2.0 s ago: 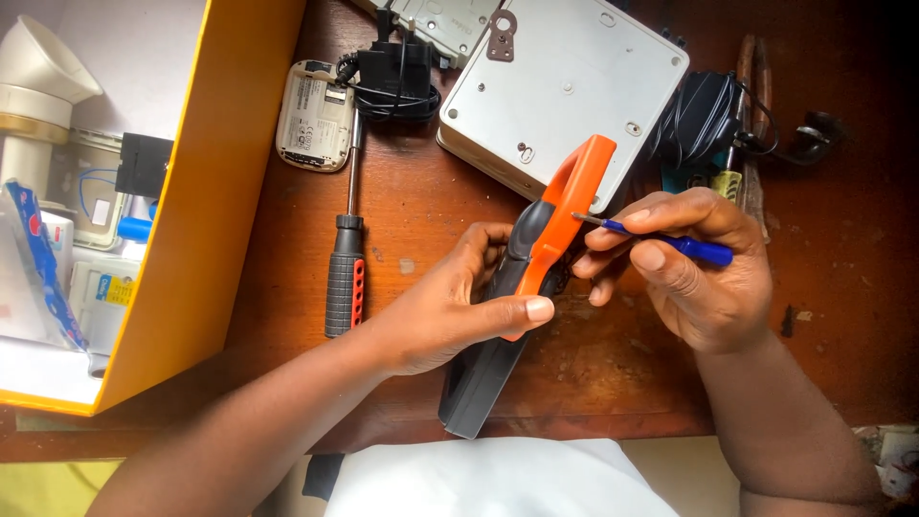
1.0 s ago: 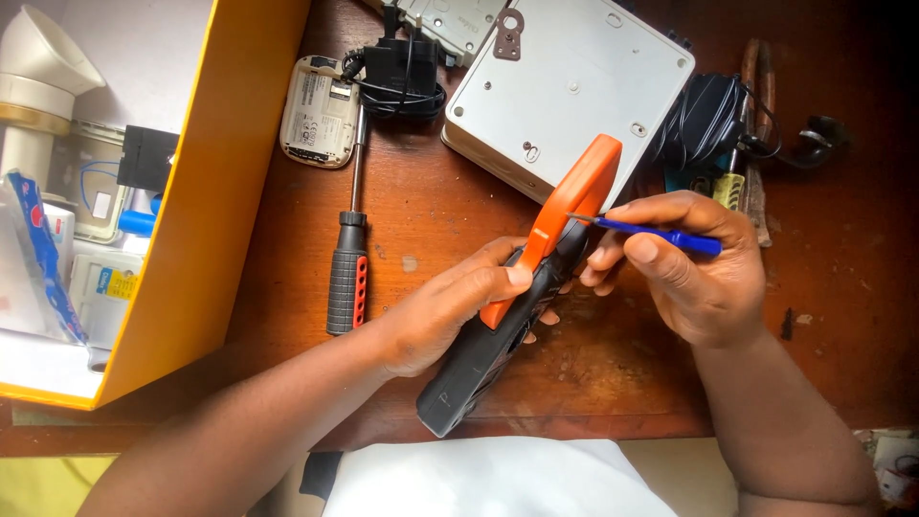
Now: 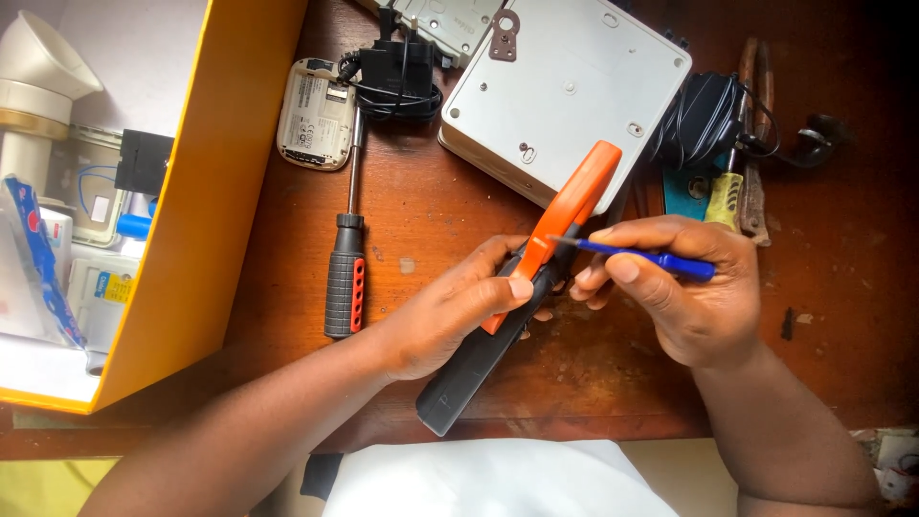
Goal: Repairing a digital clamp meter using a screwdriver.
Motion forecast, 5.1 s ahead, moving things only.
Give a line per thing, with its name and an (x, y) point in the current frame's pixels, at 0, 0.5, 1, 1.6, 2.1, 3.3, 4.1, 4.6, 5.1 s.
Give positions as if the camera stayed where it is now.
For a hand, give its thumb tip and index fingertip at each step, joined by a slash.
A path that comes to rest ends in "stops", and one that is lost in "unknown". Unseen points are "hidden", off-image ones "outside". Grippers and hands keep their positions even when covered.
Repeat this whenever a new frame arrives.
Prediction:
orange and black digital clamp meter: (514, 297) (510, 293) (513, 297) (521, 308) (520, 315) (506, 327) stops
small blue screwdriver: (638, 254) (678, 235) (668, 248) (638, 257) (596, 251) (640, 280) (625, 270) (626, 261) (624, 263)
left hand: (522, 282)/(544, 251) (516, 276)/(541, 247) (511, 283)/(545, 250) (522, 255)/(569, 251) (508, 233)/(573, 261) (546, 296)/(554, 251) (542, 292)/(555, 260) stops
right hand: (624, 262)/(605, 241) (662, 234)/(645, 220) (652, 250)/(653, 243) (631, 257)/(634, 248) (613, 267)/(597, 240) (600, 281)/(606, 268) (589, 272)/(591, 263) (596, 262)/(593, 251) (589, 264)/(589, 255)

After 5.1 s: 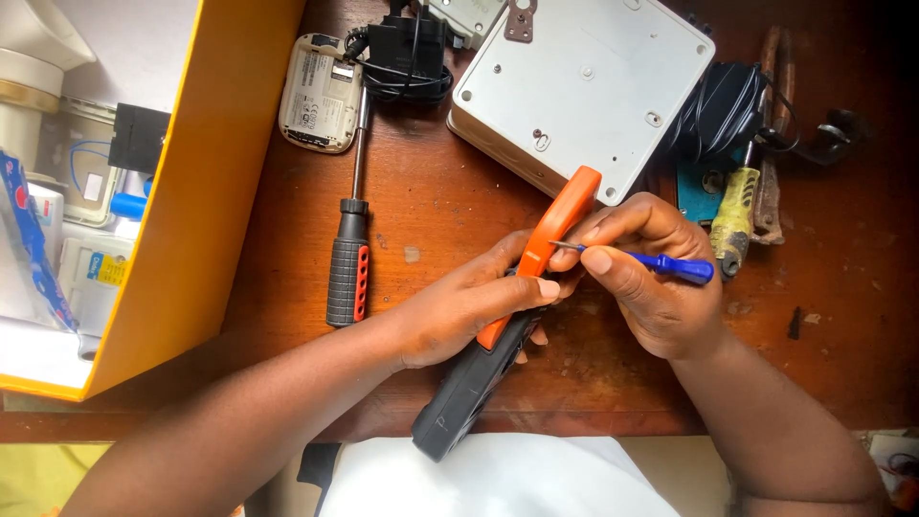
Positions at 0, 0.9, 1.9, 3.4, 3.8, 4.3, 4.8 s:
orange and black digital clamp meter: (507, 317) (505, 317) (513, 287) (536, 271) (560, 256) (577, 239) (571, 249)
small blue screwdriver: (636, 258) (633, 266) (625, 261) (588, 291) (611, 298) (623, 273) (618, 279)
left hand: (552, 282)/(563, 251) (553, 284)/(562, 251) (520, 286)/(531, 201) (555, 307)/(491, 150) (552, 330)/(487, 153) (551, 335)/(495, 179) (550, 288)/(519, 170)
right hand: (600, 258)/(599, 249) (596, 267)/(602, 263) (612, 258)/(560, 222) (557, 319)/(536, 281) (550, 355)/(533, 236) (554, 315)/(578, 194) (605, 322)/(551, 219)

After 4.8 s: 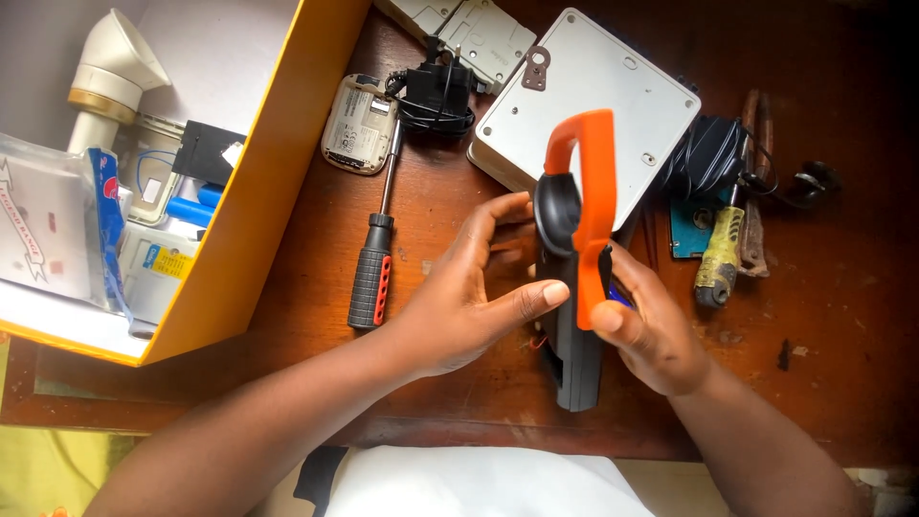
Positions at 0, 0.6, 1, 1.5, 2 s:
orange and black digital clamp meter: (576, 266) (567, 273) (530, 249) (496, 242) (500, 240)
small blue screwdriver: (616, 293) (639, 285) (653, 280) (631, 300) (600, 283)
left hand: (558, 295)/(532, 198) (552, 274)/(525, 216) (512, 221)/(526, 205) (482, 189)/(501, 197) (486, 199)/(498, 193)
right hand: (606, 323)/(557, 242) (659, 268)/(550, 262) (634, 262)/(594, 261) (626, 306)/(606, 278) (598, 291)/(605, 281)

